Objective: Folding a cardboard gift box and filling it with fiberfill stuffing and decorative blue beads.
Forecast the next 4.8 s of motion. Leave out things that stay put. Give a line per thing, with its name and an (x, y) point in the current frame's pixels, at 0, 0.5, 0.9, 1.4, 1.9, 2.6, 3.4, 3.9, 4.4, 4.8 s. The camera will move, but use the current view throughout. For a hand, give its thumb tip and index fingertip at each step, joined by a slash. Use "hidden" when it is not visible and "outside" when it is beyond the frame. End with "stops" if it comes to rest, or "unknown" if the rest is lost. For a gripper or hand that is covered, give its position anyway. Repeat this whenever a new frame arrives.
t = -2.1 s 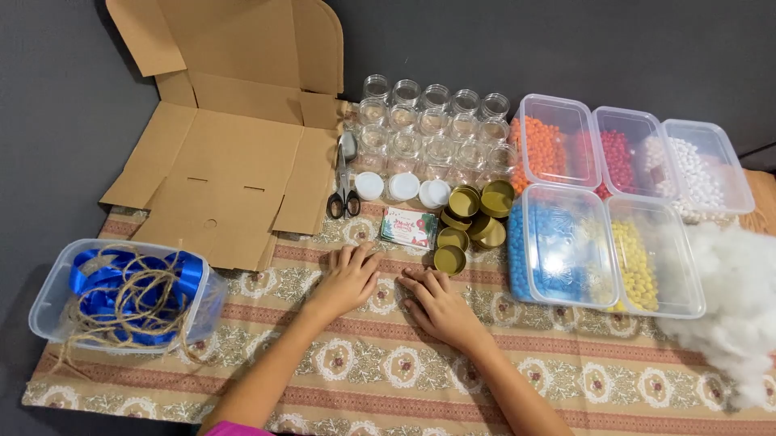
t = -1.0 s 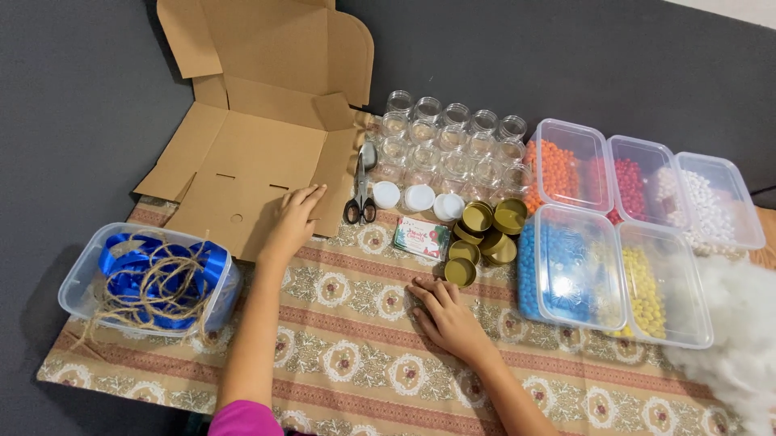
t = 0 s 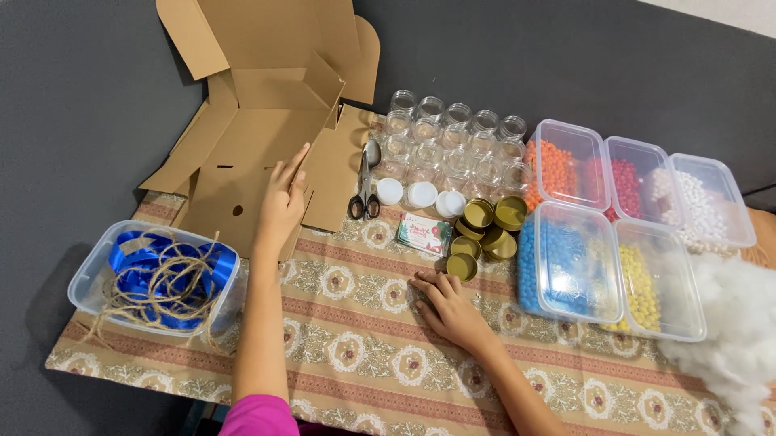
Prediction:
brown cardboard gift box: (269, 124) (265, 123) (272, 122) (287, 112) (313, 126) (411, 166) (436, 267) (430, 273) stops
left hand: (298, 176)/(308, 146) (310, 184)/(320, 156) (325, 220)/(328, 188) (310, 245)/(306, 213) (305, 239)/(294, 212) (313, 224)/(295, 204) (331, 298)/(323, 279) (341, 298)/(335, 280) (348, 287)/(341, 256) (360, 248)/(368, 230)
right hand: (419, 305)/(414, 286) (356, 142)/(360, 138) (336, 137)/(340, 116) (357, 126)/(365, 95) (405, 143)/(410, 103) (545, 235)/(555, 179) (529, 331)/(542, 296) (509, 333)/(518, 297) (504, 329)/(516, 289) (507, 310)/(515, 274)

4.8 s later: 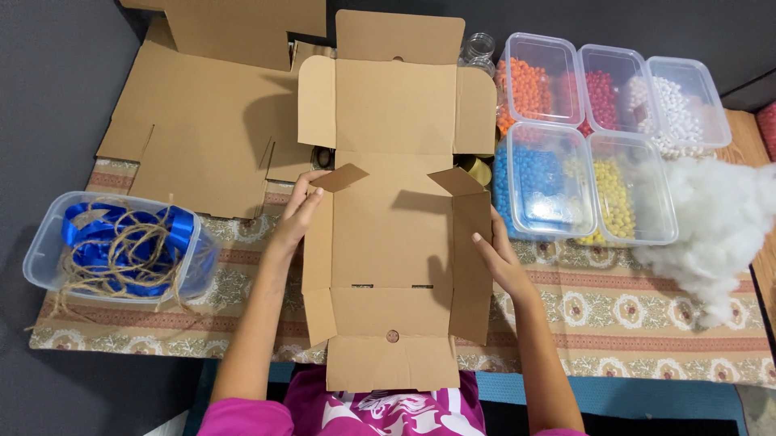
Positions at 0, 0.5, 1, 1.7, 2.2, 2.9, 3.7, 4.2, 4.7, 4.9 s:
brown cardboard gift box: (394, 203) (393, 206) (394, 206) (393, 209) (392, 209) (391, 213) (391, 217) (387, 223) (368, 236) (368, 235)
left hand: (323, 189)/(330, 170) (337, 192)/(346, 183) (359, 185)/(363, 181) (392, 202)/(398, 191) (387, 208)/(413, 195) (380, 204)/(416, 193) (346, 200)/(415, 186) (335, 210)/(410, 195) (331, 231)/(383, 210) (336, 227)/(386, 207)
right hand: (479, 234)/(486, 198) (465, 222)/(464, 194) (460, 195)/(444, 190) (459, 193)/(441, 191) (456, 194)/(438, 190) (455, 206)/(443, 192) (461, 94)/(467, 81) (467, 109)/(475, 106) (431, 128)/(440, 122) (433, 131)/(441, 121)

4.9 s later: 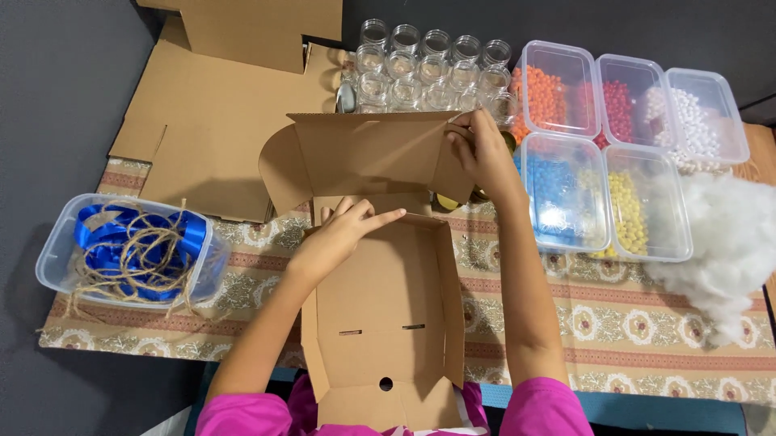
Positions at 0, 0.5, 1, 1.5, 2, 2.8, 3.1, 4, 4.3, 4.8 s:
brown cardboard gift box: (380, 240) (390, 229) (387, 223) (383, 225) (382, 229) (385, 233) (382, 234) (378, 236) (379, 236) (384, 231)
left hand: (347, 231)/(398, 212) (361, 214)/(418, 201) (338, 211)/(411, 200) (378, 220)/(400, 208) (380, 219)/(393, 214) (369, 213)/(403, 214) (366, 213)/(402, 214) (376, 216)/(396, 213) stops
right hand: (449, 137)/(457, 127) (484, 129)/(493, 121) (488, 128)/(502, 86) (473, 127)/(480, 121) (471, 147)/(477, 108) (450, 401)/(418, 387) (451, 379)/(426, 366) (325, 399)/(306, 379) (319, 389)/(299, 368) (374, 351)/(386, 342)

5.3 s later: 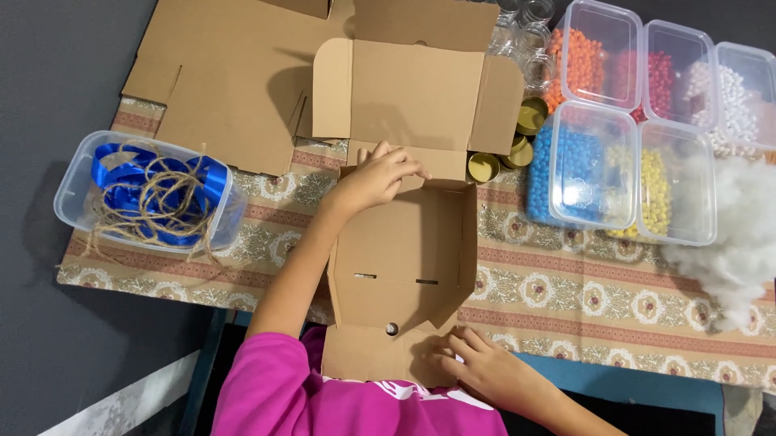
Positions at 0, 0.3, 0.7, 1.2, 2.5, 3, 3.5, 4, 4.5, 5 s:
right hand: (455, 366)/(435, 354) (453, 356)/(430, 325) (431, 340)/(417, 321) (439, 341)/(431, 313) (401, 319)/(387, 293) (412, 303)/(421, 296) (411, 246)/(420, 233) (407, 278)/(409, 257) (410, 287)/(401, 278) (377, 302)/(372, 281)

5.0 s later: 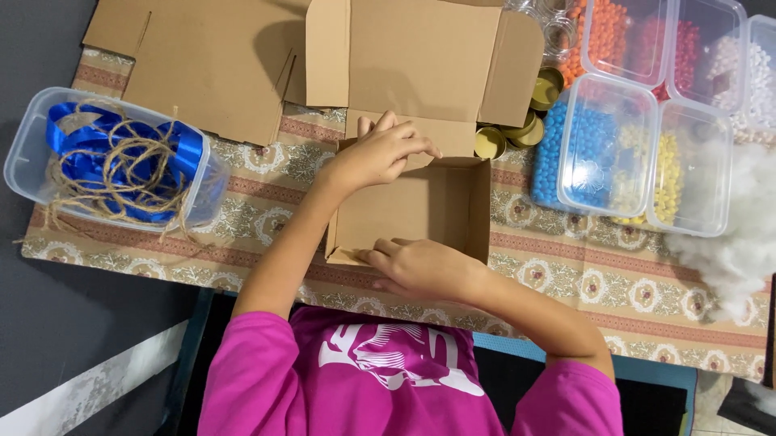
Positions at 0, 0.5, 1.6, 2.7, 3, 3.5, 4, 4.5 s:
brown cardboard gift box: (410, 173) (413, 174) (405, 169) (405, 155) (407, 150) (409, 153) (407, 152) (405, 193)
left hand: (403, 157)/(429, 157) (403, 159)/(429, 158) (398, 157)/(425, 156) (325, 150)/(321, 120) (341, 146)/(350, 129) (345, 144)/(356, 149) (338, 149)/(331, 125) (343, 142)/(345, 146)
right hand: (372, 285)/(367, 263) (375, 278)/(362, 255) (411, 267)/(391, 256) (493, 157)/(480, 127) (489, 159)/(485, 125) (489, 156)/(491, 115) (494, 180)/(515, 145) (483, 147)/(500, 114)

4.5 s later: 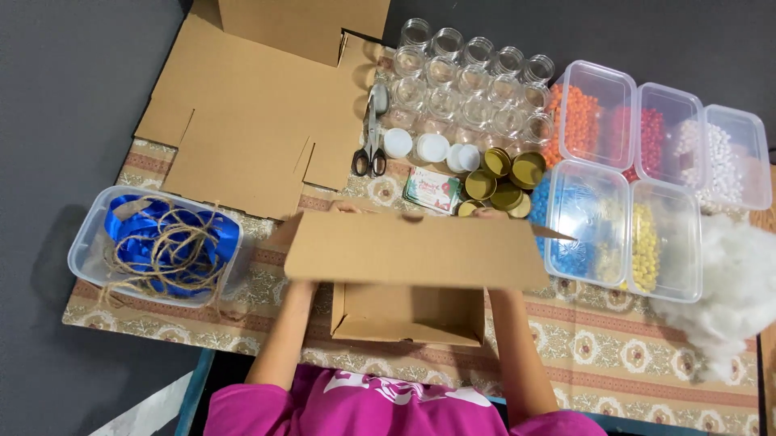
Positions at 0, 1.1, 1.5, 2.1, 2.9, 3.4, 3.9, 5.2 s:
brown cardboard gift box: (410, 266) (253, 80) (255, 70) (253, 56) (257, 52) (250, 52) (246, 46) (246, 46)
clear tub of blue beads: (582, 224) (582, 224) (582, 224) (582, 224) (582, 224) (582, 224) (582, 224) (563, 251)
left hand: (354, 219)/(356, 219) (181, 34)/(153, 39) (204, 60)/(184, 51) (205, 126)/(212, 121) (234, 122)/(242, 118) (240, 118)/(245, 111) (334, 126)/(348, 123) (470, 295)/(498, 264)
right hand: (478, 221)/(492, 193) (328, 50)/(327, 50) (315, 44)/(316, 41) (321, 33)/(337, 31) (406, 171)/(409, 115) (516, 264)/(523, 226) (553, 307)/(548, 283) (513, 296)/(527, 294)

